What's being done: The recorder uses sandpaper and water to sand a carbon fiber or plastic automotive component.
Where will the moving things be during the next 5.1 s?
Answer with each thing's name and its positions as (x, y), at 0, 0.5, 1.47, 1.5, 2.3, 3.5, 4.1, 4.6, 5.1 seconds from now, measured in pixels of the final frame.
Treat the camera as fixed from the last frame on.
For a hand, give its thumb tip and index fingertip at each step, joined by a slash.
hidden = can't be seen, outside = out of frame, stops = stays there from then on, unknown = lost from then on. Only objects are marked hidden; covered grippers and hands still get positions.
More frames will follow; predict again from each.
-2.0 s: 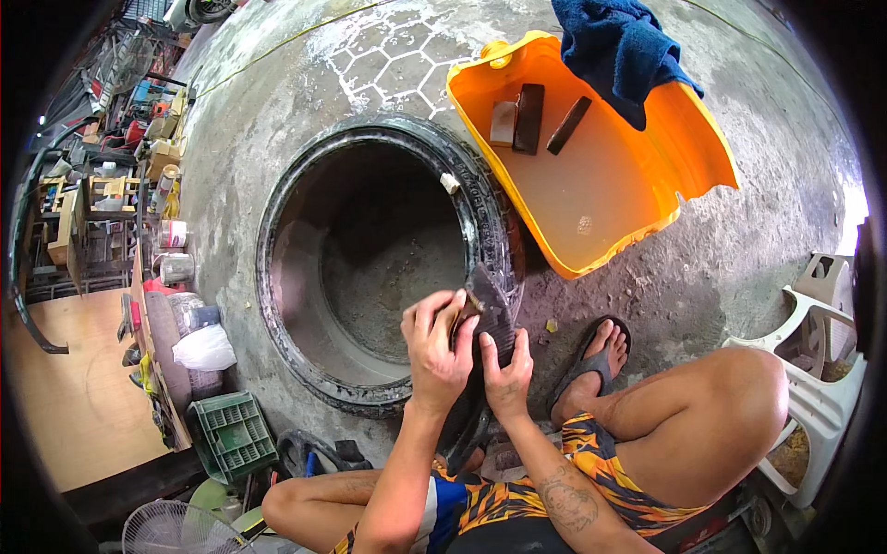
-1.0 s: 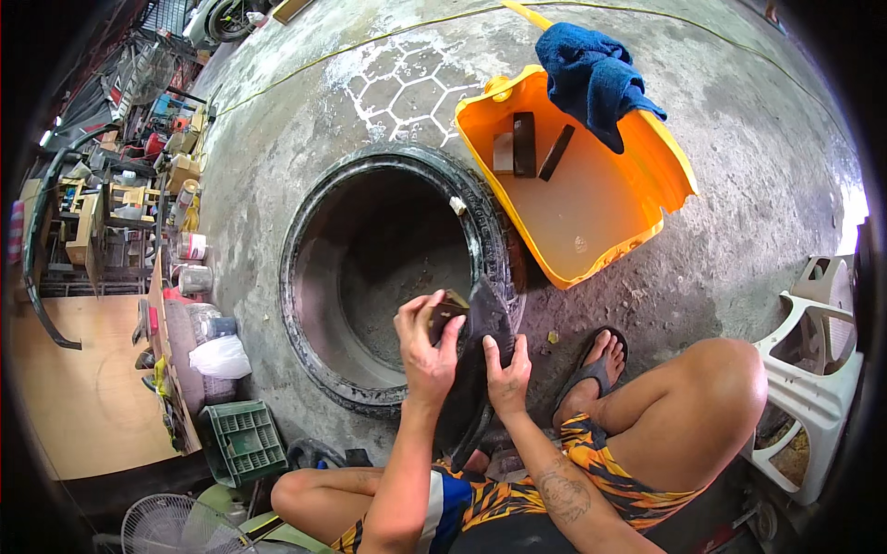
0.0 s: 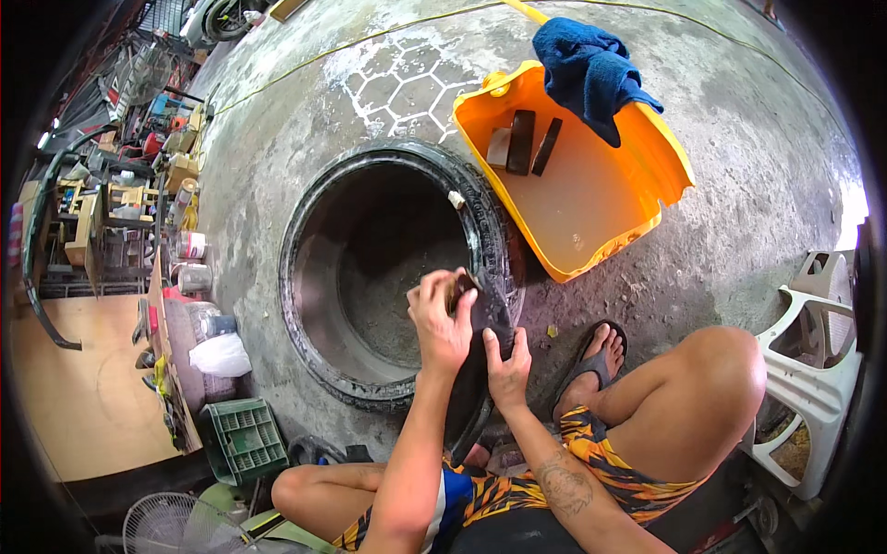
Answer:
sanding block wrapped in dark sandpaper: (460, 291) (469, 323) (470, 298) (471, 299) (463, 297) (430, 288) (467, 311) (465, 297) (464, 308)
left hand: (473, 294)/(458, 277) (476, 325)/(464, 306) (476, 311)/(466, 290) (476, 303)/(466, 282) (471, 299)/(462, 280) (441, 289)/(427, 283) (476, 312)/(464, 298) (475, 299)/(463, 286) (474, 309)/(459, 295)

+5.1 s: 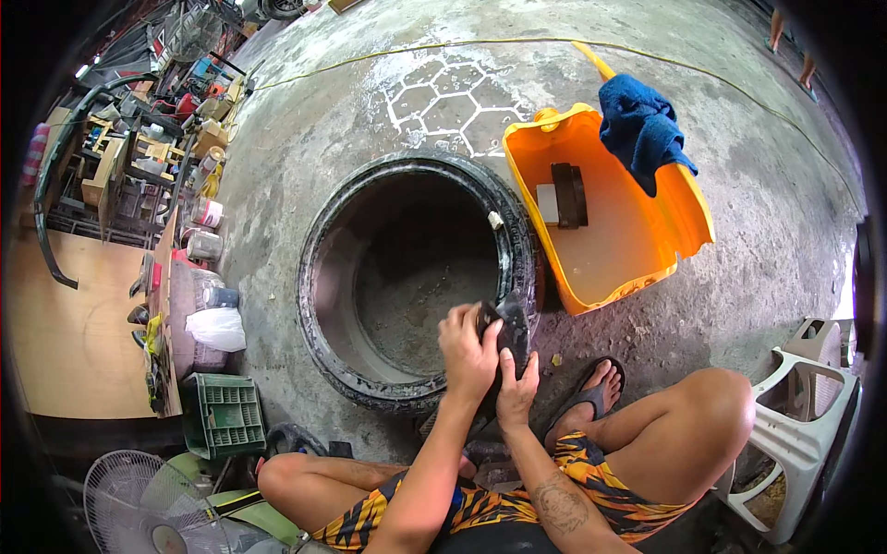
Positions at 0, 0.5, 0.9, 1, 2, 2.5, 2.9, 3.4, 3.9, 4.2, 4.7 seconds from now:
sanding block wrapped in dark sandpaper: (486, 321) (490, 331) (468, 305) (469, 323) (484, 321) (488, 341) (481, 332) (487, 336) (494, 305) (496, 309) (491, 314)
left hand: (495, 324)/(484, 308) (497, 326)/(491, 308) (480, 311)/(467, 299) (481, 325)/(467, 310) (496, 326)/(486, 305) (496, 343)/(489, 324) (488, 334)/(476, 318) (494, 337)/(484, 322) (499, 312)/(490, 298) stops

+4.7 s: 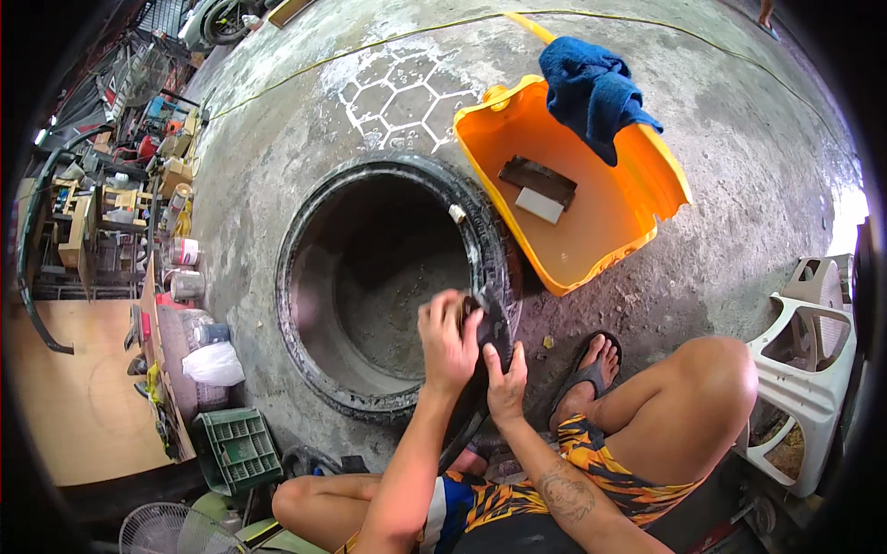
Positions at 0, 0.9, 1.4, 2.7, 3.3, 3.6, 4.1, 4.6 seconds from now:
sanding block wrapped in dark sandpaper: (470, 312) (470, 333) (479, 304) (471, 313) (447, 308) (469, 328) (435, 304) (469, 332)
left hand: (476, 314)/(466, 300) (478, 332)/(467, 317) (486, 306)/(476, 288) (478, 317)/(466, 300) (454, 309)/(441, 299) (478, 327)/(465, 309) (440, 301)/(429, 299) (477, 331)/(465, 317)

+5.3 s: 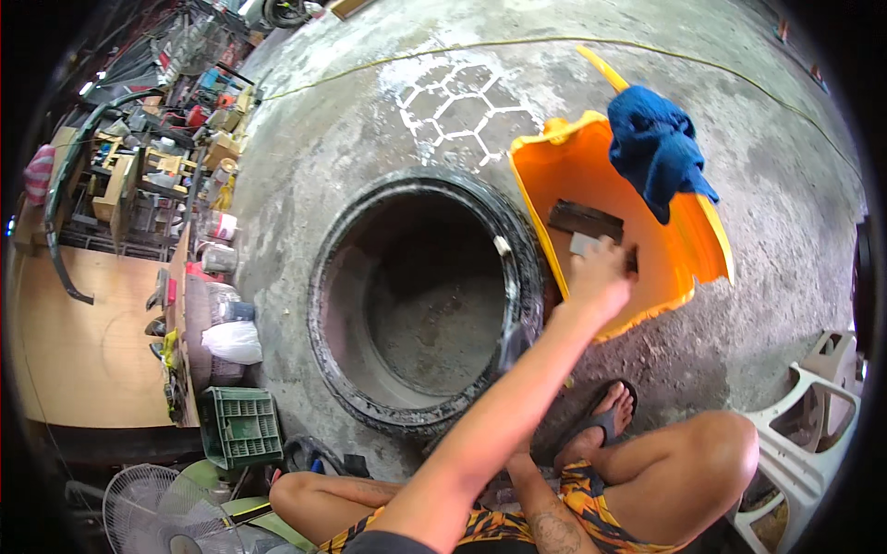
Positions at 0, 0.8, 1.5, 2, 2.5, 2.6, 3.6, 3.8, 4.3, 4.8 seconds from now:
sanding block wrapped in dark sandpaper: (628, 260) (495, 339) (465, 325) (493, 367) (499, 349) (497, 360) (495, 361) (520, 311) (472, 317) (471, 403)
long black carbon fiber car part: (510, 355) (511, 384) (500, 384) (508, 391) (513, 390) (511, 391) (513, 387) (508, 388) (501, 380) (490, 392)
left hand: (629, 277)/(622, 253) (506, 339)/(496, 320) (474, 330)/(461, 317) (493, 370)/(489, 349) (505, 356)/(499, 334) (503, 360)/(496, 341) (503, 370)/(499, 348) (525, 327)/(523, 303) (486, 325)/(470, 307) (482, 410)/(472, 390)
right hand: (503, 381)/(515, 367) (507, 385)/(532, 379) (507, 383)/(537, 378) (509, 383)/(528, 375) (511, 382)/(536, 375) (510, 381)/(535, 372) (511, 381)/(529, 372) (513, 378)/(531, 372) (508, 376)/(531, 365) (538, 344)/(562, 347)

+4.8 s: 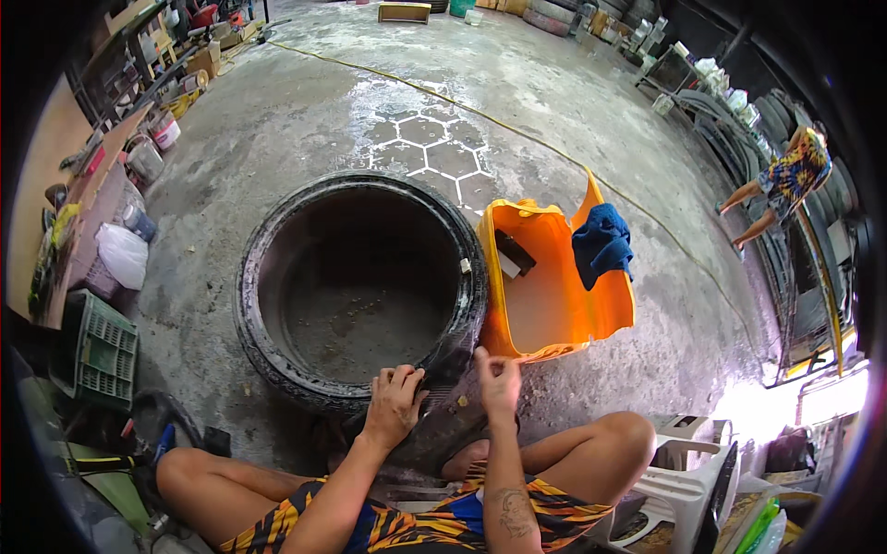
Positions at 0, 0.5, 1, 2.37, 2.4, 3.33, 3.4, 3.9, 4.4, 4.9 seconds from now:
sanding block wrapped in dark sandpaper: (417, 384) (434, 381) (428, 378) (419, 360) (423, 355) (447, 348) (444, 355) (453, 346) (426, 346) (454, 345)
long black carbon fiber car part: (438, 377) (451, 372) (446, 374) (438, 377) (439, 376) (443, 385) (443, 383) (441, 392) (435, 378) (442, 396)
left hand: (425, 392)/(423, 371) (441, 393)/(439, 370) (434, 391)/(430, 370) (431, 362)/(418, 350) (435, 358)/(423, 346) (454, 349)/(452, 337) (448, 355)/(446, 344) (454, 349)/(454, 337) (438, 347)/(431, 335) (460, 348)/(462, 335)
right hand: (479, 352)/(491, 363) (528, 323)/(536, 325) (486, 318)/(485, 326) (471, 344)/(468, 335) (471, 343)/(467, 334) (473, 343)/(459, 339) stops

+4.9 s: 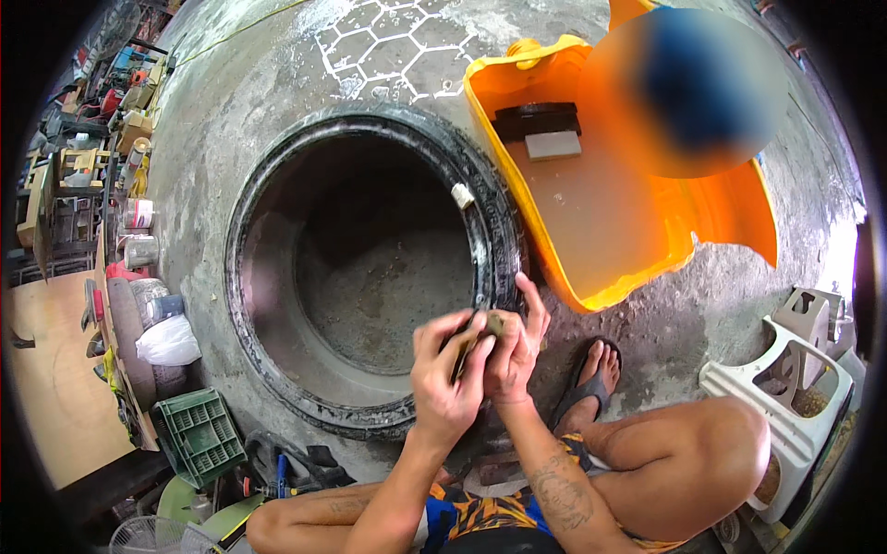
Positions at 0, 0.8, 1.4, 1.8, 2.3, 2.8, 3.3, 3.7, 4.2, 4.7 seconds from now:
sanding block wrapped in dark sandpaper: (473, 342) (404, 366) (377, 484) (384, 484) (405, 461) (388, 434) (581, 206) (627, 193) (615, 193) (612, 194)
long black carbon fiber car part: (484, 402) (468, 374) (492, 338) (466, 329) (473, 343) (459, 365) (523, 371) stops
pair of long dark brown sanding blocks: (535, 120) (535, 120) (535, 120) (535, 120) (535, 120) (535, 120) (535, 120) (535, 120) (533, 157) (553, 187)
left hand: (483, 341)/(480, 321) (425, 365)/(415, 344) (393, 487)/(380, 469) (399, 485)/(389, 470) (427, 465)/(414, 455) (396, 430)/(386, 416) (604, 193)/(574, 187) (571, 176)/(560, 156) (536, 128)/(534, 110) (543, 210)/(533, 168)
right hand: (509, 322)/(487, 313) (518, 318)/(495, 312) (484, 221)/(487, 217) (445, 192)/(470, 207) (461, 248)/(501, 219) (465, 249)/(505, 218) (603, 189)/(592, 179) (653, 193)/(650, 184) (630, 199)/(650, 193) (632, 199)/(648, 193)

